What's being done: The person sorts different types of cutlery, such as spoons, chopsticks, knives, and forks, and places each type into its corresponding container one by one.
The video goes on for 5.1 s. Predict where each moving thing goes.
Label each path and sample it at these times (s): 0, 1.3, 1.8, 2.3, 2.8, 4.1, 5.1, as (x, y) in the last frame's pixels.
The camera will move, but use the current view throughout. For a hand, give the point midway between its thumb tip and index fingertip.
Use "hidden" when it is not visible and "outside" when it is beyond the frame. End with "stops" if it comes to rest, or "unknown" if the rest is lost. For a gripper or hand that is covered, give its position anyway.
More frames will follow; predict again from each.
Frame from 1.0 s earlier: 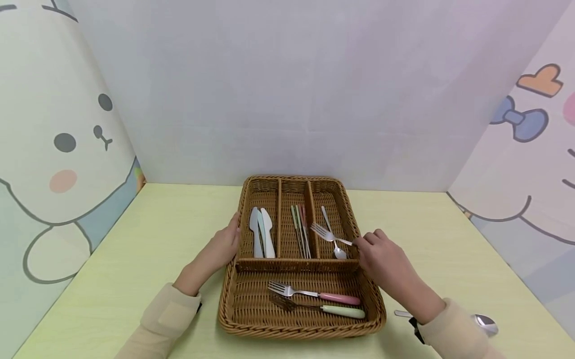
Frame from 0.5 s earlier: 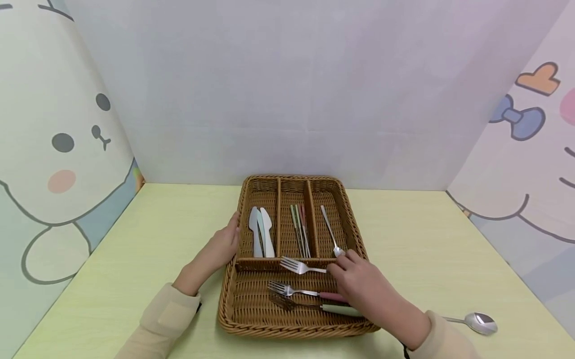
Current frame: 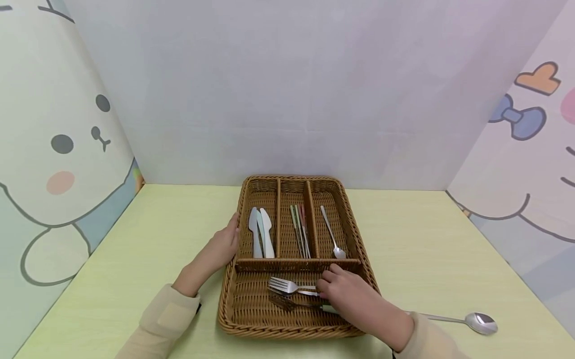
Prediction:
long metal spoon: (447, 319) (447, 319) (447, 319) (447, 319) (447, 319) (444, 316) (435, 303)
right hand: (321, 299) (335, 297) (364, 283) (401, 290) (426, 316) (440, 324) (435, 310)

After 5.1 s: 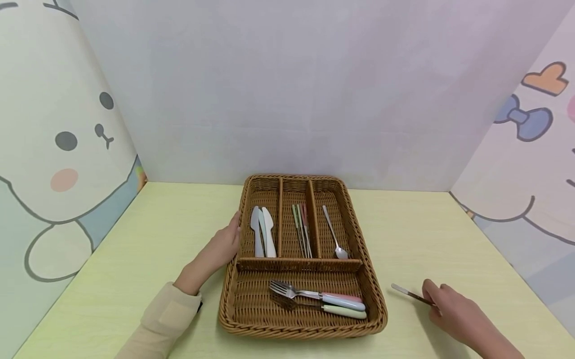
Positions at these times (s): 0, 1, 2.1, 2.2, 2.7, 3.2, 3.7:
long metal spoon: (438, 305) (407, 261) (353, 225) (352, 225) (348, 225) (341, 223) (338, 228)
right hand: (438, 312) (407, 262) (349, 226) (347, 226) (340, 220) (337, 220) (336, 230)

